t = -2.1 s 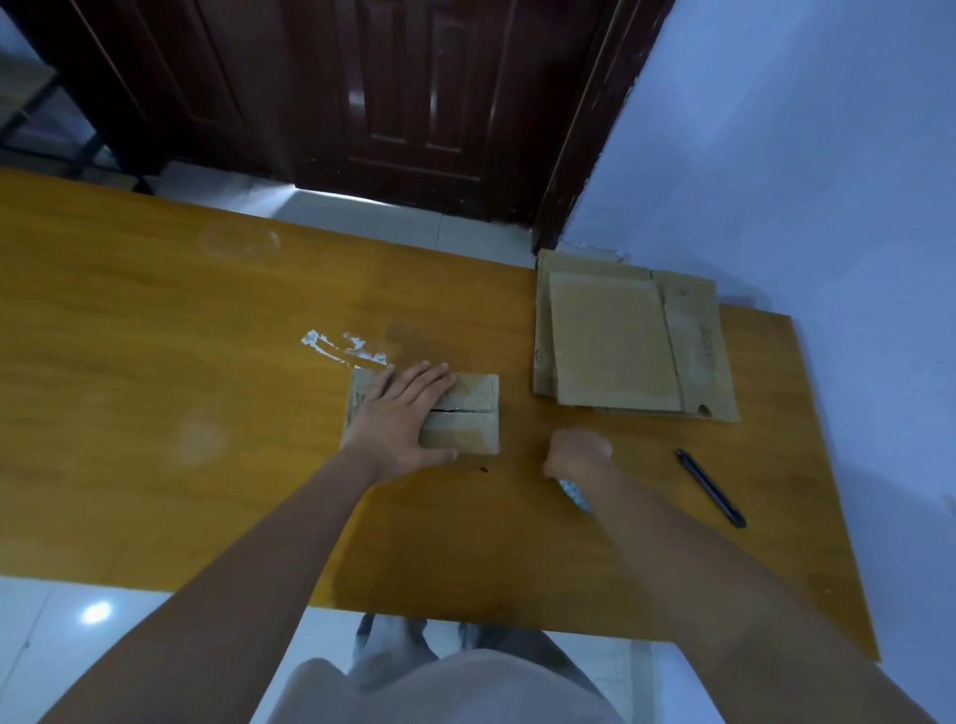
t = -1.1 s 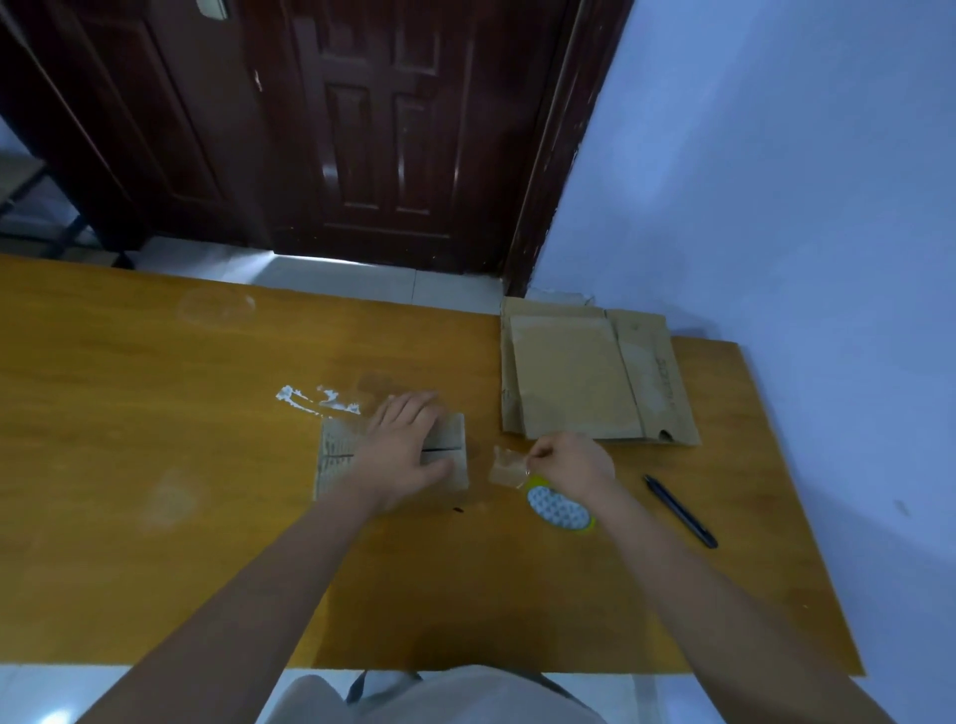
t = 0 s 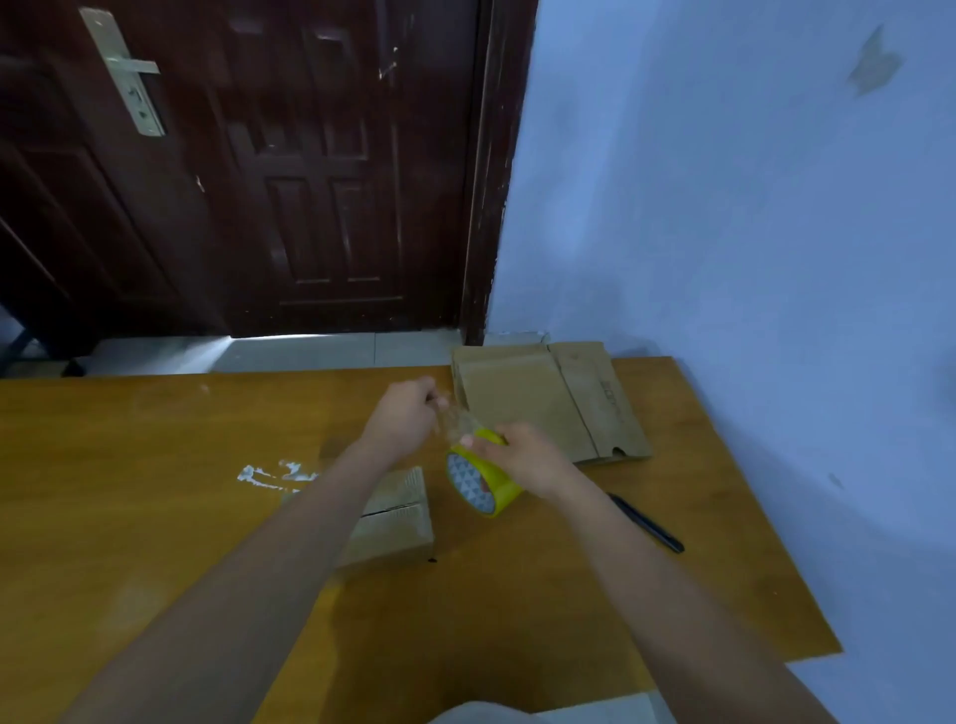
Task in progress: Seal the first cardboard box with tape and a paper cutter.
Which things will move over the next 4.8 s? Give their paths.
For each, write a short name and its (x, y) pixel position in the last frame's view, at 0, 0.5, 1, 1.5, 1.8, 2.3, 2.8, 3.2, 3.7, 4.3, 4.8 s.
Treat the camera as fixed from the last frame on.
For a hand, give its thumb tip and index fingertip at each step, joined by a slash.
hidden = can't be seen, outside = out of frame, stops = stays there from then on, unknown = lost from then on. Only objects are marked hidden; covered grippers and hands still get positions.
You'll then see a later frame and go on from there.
yellow tape roll: (484, 475) (473, 516) (447, 587) (443, 576) (451, 578) (443, 612) (438, 594) (443, 587) (452, 557) (443, 565) (443, 564)
left hand: (436, 400)/(433, 412) (410, 378)/(403, 389) (415, 427)/(412, 434) (423, 430)/(427, 430) (429, 437)/(415, 411) (401, 415)/(395, 406) (432, 449)/(429, 458) (430, 467)/(425, 471) (427, 451)/(421, 463) (420, 441)/(422, 444) (419, 440)/(420, 444)
right hand: (457, 437)/(491, 467) (453, 459)/(452, 496) (430, 562)/(430, 586) (428, 556)/(428, 575) (442, 557)/(434, 581) (429, 599)/(437, 624) (428, 583)/(427, 601) (432, 576)/(433, 595) (441, 556)/(452, 582) (435, 561)/(432, 576) (436, 555)/(429, 567)

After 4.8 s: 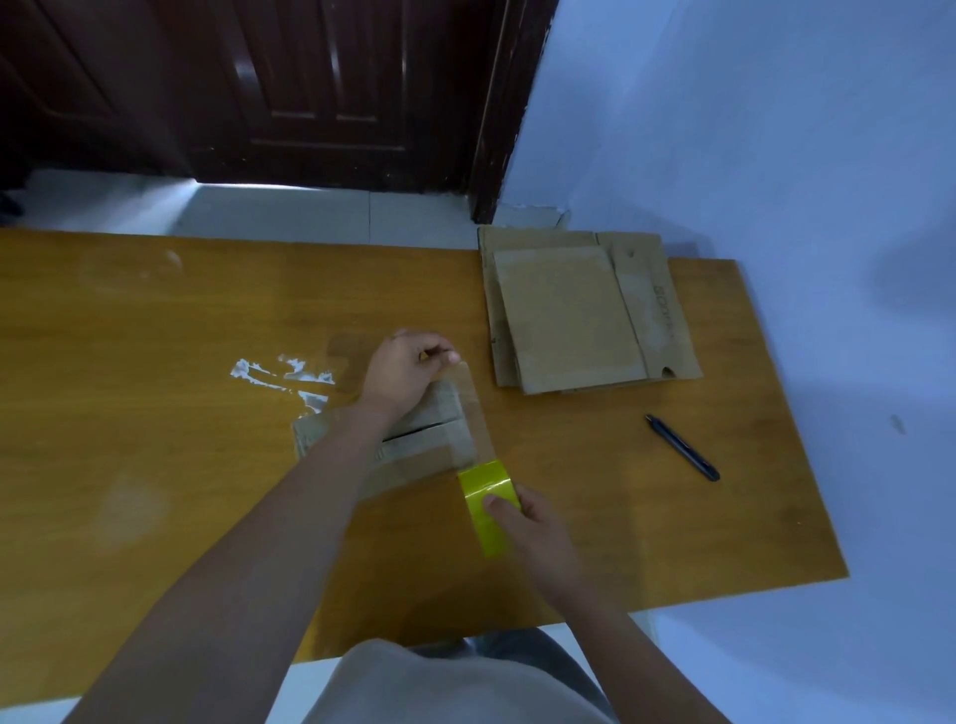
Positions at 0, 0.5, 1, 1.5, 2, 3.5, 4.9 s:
small worn cardboard box: (385, 445) (385, 445) (395, 447) (374, 431) (380, 421) (396, 407) (386, 401)
yellow tape roll: (491, 508) (491, 506) (493, 505) (484, 444) (481, 472) (495, 495) (501, 499)
black paper cutter: (683, 448) (683, 448) (683, 448) (683, 448) (683, 448) (683, 448) (509, 440)
left hand: (456, 353)/(456, 357) (462, 372)/(457, 375) (428, 366)/(438, 366) (441, 439)/(431, 378) (425, 423)/(434, 369) (495, 477)/(443, 373) (495, 477)/(438, 368)
right hand: (482, 497)/(475, 510) (485, 493)/(476, 506) (486, 487)/(473, 503) (472, 430)/(475, 445) (477, 457)/(470, 464) (498, 444)/(490, 462) (503, 436)/(490, 427)

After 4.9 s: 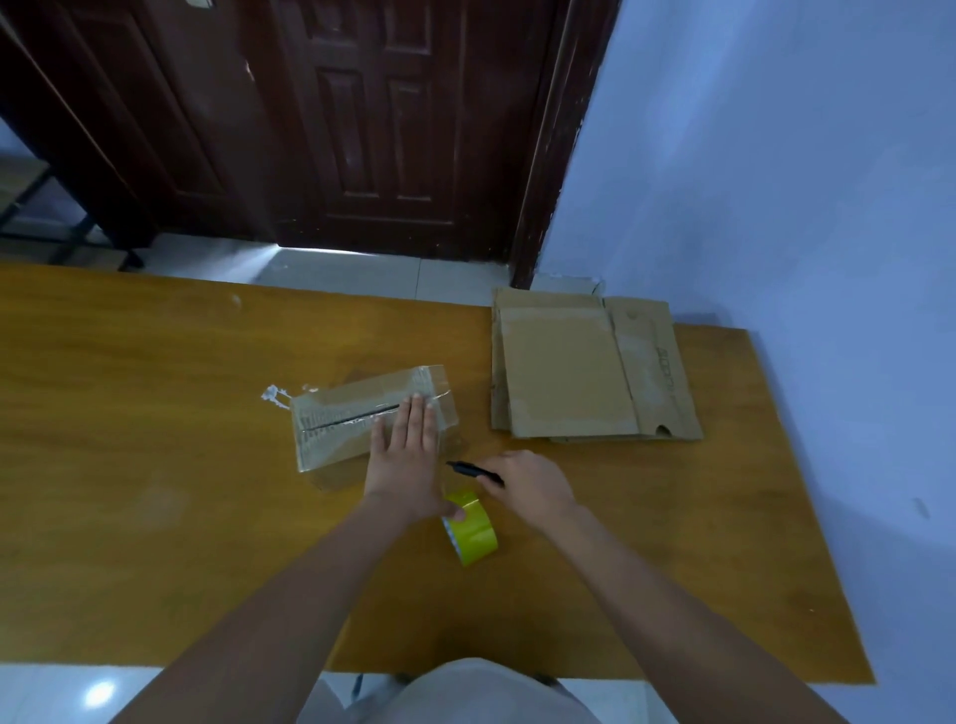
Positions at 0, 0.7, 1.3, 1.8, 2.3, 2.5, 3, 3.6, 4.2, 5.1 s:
yellow tape roll: (471, 528) (469, 527) (471, 526) (472, 524) (475, 525) (476, 524) (467, 523) (463, 529) (529, 565) (512, 558)
black paper cutter: (487, 475) (478, 470) (511, 476) (484, 457) (586, 497) (608, 510) stops
left hand: (470, 508)/(425, 400) (469, 500)/(425, 399) (473, 509)/(425, 399) (472, 510)/(425, 399) (473, 509)/(425, 399) (474, 509)/(426, 399) (465, 465)/(428, 398) (436, 439)/(418, 413) (414, 452)/(406, 416) (407, 453)/(399, 415)
right hand: (479, 469)/(471, 460) (476, 465)/(476, 464) (512, 478)/(511, 472) (500, 499)/(490, 472) (601, 509)/(594, 487) (523, 481)/(532, 460) (455, 474)/(455, 475) (464, 485)/(468, 495) (507, 510)/(507, 520) (480, 501)/(468, 484)

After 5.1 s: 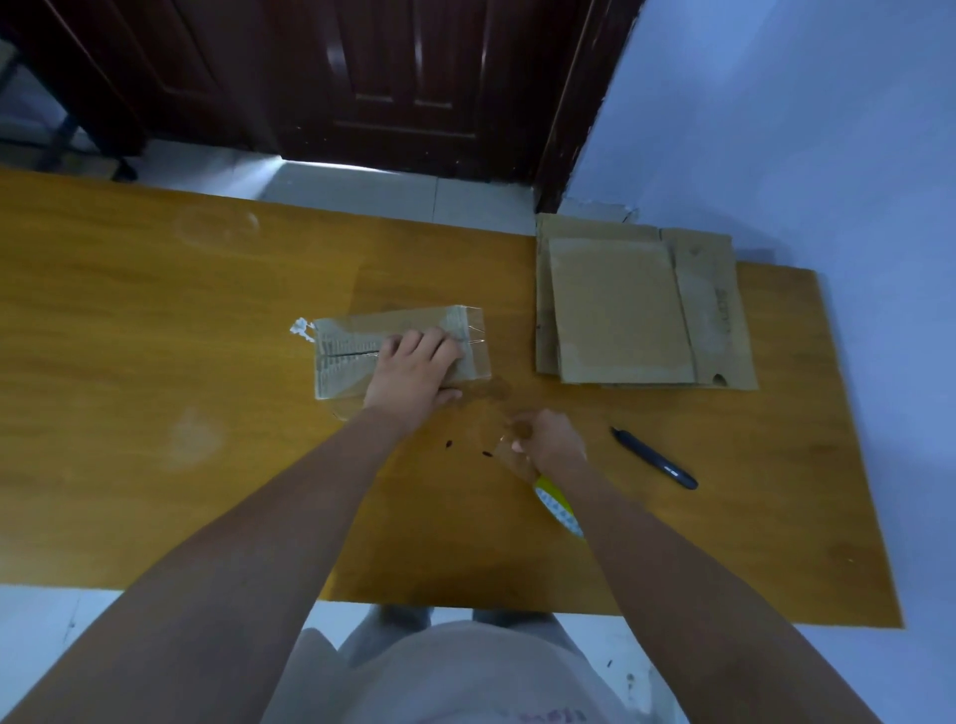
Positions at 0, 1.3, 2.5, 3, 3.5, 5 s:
left hand: (453, 397)/(445, 357) (448, 382)/(439, 322) stops
right hand: (526, 446)/(512, 429) (465, 340)/(462, 336) (495, 344)/(466, 328) (475, 388)/(472, 360) (476, 381)/(481, 387) (473, 369)/(488, 358)

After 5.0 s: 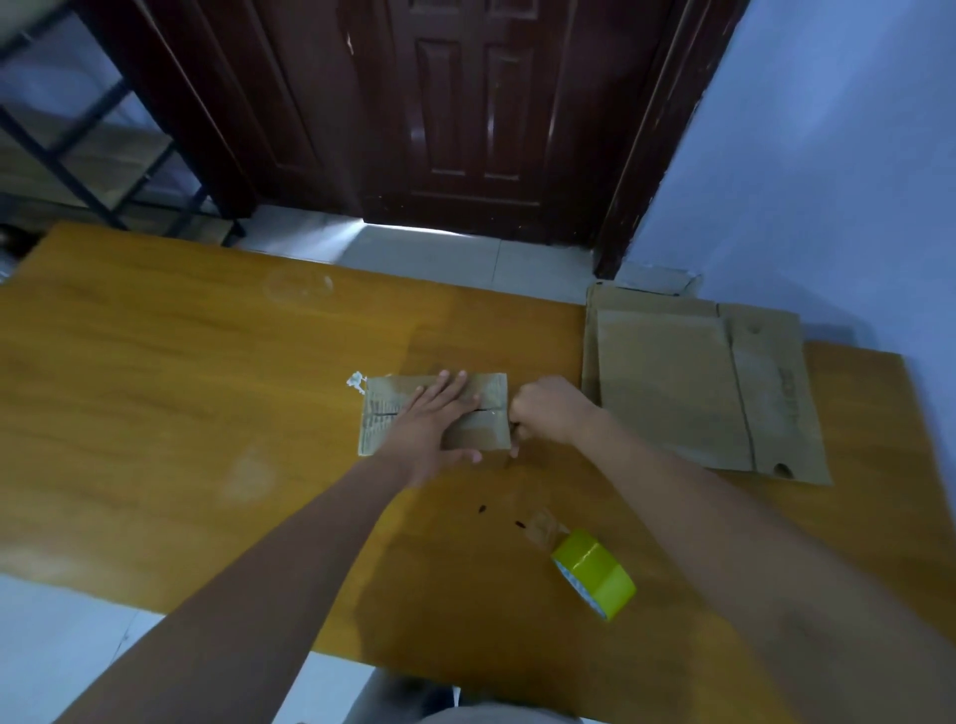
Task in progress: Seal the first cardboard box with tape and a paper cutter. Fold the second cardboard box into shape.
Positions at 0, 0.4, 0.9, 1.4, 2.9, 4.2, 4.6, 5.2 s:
small worn cardboard box: (435, 415) (437, 412) (444, 416) (442, 289) (407, 285) stops
plain brown cardboard box with notched flaps: (695, 391) (695, 391) (695, 391) (695, 391) (695, 391) (685, 388) (678, 392) (633, 354)
left hand: (483, 450)/(480, 386) (480, 414)/(474, 387) (366, 377)/(382, 405) (363, 269)/(360, 273) (336, 270)/(338, 266) (629, 389)/(616, 364) (638, 385)/(593, 364) (552, 332)/(546, 319)
right hand: (510, 436)/(526, 426) (512, 431)/(528, 432) (507, 373)/(514, 401) (557, 228)/(503, 270) (445, 293)/(467, 313) (757, 404)/(769, 397) (774, 402)/(794, 396) (772, 346)/(770, 337)

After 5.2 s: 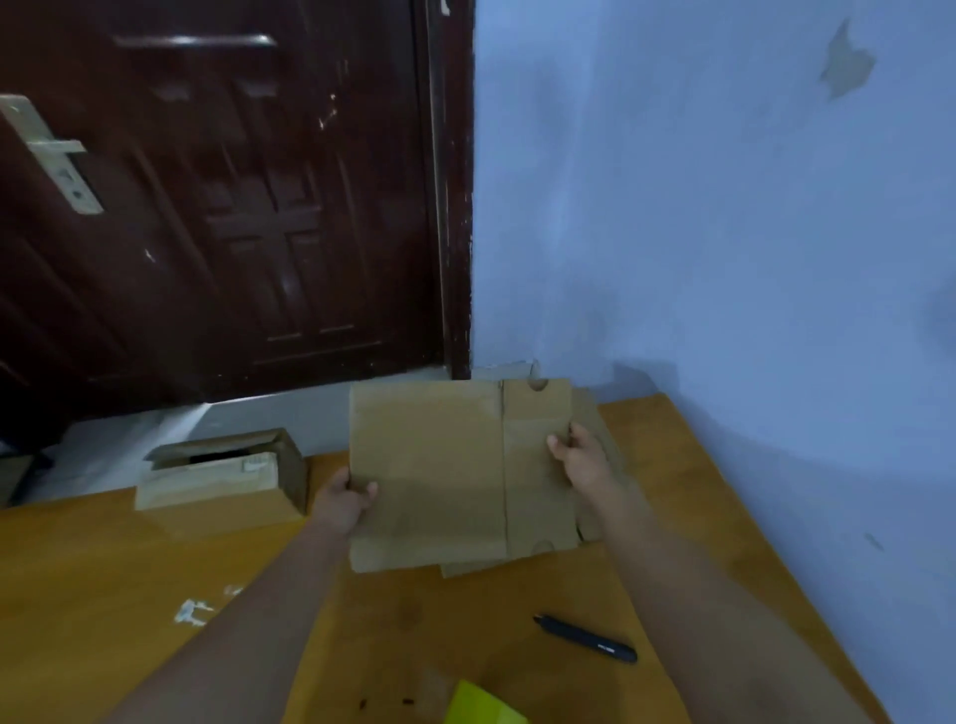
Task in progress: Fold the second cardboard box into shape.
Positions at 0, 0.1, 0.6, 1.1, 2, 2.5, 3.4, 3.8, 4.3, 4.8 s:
plain brown cardboard box with notched flaps: (462, 473) (427, 474) (297, 570) (269, 608) (256, 622) (242, 628) (235, 645) (235, 640) (234, 645) (262, 644)
left hand: (375, 485)/(369, 473) (327, 490)/(324, 473) (190, 651)/(180, 589) (92, 690)/(105, 628) (123, 630)/(118, 573) (73, 602)/(96, 558) (161, 646)/(192, 597) (166, 665)/(198, 568) (95, 582)/(119, 544) (86, 582)/(118, 637)
right hand: (549, 436)/(550, 425) (511, 444)/(514, 431) (386, 559)/(397, 512) (325, 564)/(331, 564) (277, 583)/(313, 558) (289, 563)/(336, 539) (167, 642)/(234, 556) (173, 647)/(239, 551) (277, 545)/(301, 526) (327, 550)/(360, 586)

